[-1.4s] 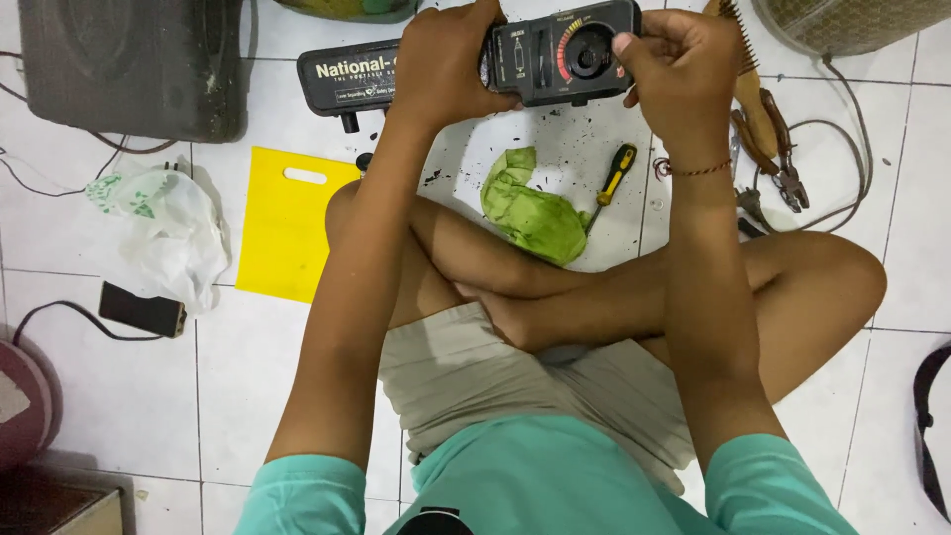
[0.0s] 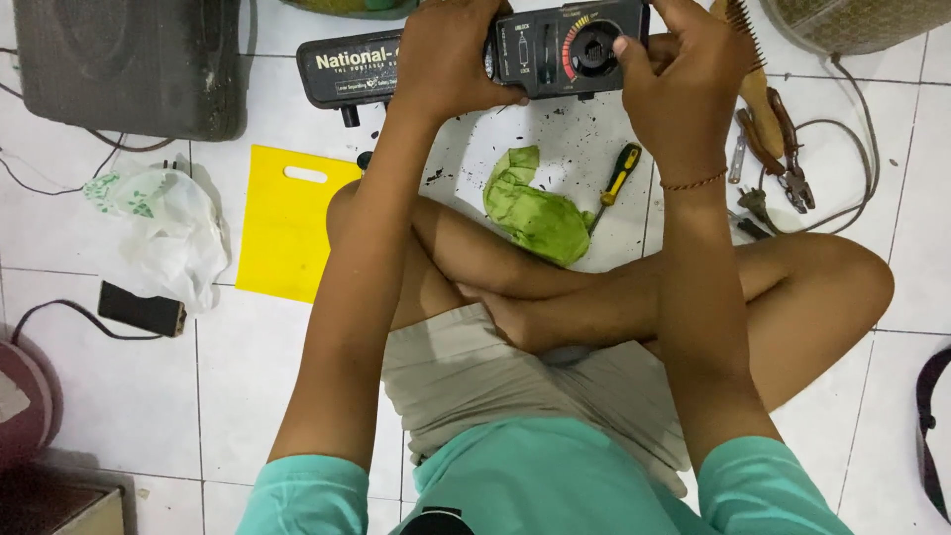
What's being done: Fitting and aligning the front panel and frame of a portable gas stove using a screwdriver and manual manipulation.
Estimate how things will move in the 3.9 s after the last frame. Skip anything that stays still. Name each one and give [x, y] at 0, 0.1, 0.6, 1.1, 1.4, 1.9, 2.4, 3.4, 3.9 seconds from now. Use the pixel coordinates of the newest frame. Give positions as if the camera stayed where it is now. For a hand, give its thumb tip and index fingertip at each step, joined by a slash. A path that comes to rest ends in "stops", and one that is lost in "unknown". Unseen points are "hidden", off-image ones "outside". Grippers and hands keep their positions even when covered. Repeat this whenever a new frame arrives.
left hand: [517, 98]/[503, 18] [516, 97]/[507, 11] [522, 100]/[509, 16] [522, 100]/[515, 1] [525, 101]/[514, 12] [525, 99]/[513, 17] [523, 102]/[515, 5] [523, 120]/[511, 20] [544, 73]/[506, 15]
right hand: [629, 43]/outside [631, 42]/outside [640, 20]/outside [643, 14]/[663, 9] [641, 24]/outside [632, 35]/outside [653, 26]/outside [637, 43]/outside [633, 44]/outside

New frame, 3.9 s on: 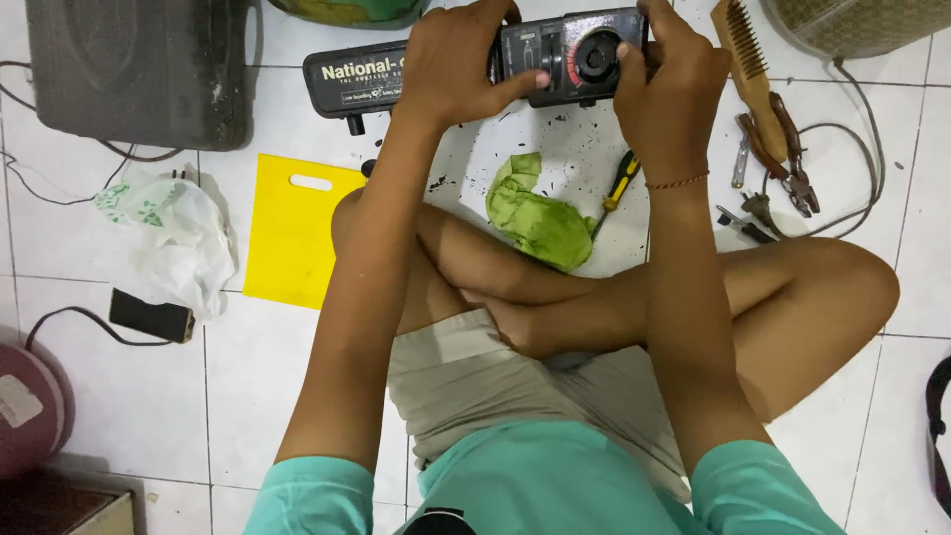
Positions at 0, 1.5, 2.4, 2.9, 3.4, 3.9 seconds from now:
black plastic control panel with red dial scale: [574, 58] [570, 66] [620, 19] [591, 46] [576, 39] [574, 44]
left hand: [544, 79]/[507, 23] [501, 61]/[516, 40] [474, 73]/[549, 29] [479, 106]/[549, 25] [477, 104]/outside [510, 79]/[538, 6]
right hand: [632, 50]/[635, 1] [629, 62]/[632, 21] [674, 27]/[676, 1] [637, 26]/outside [625, 15]/outside [629, 28]/outside

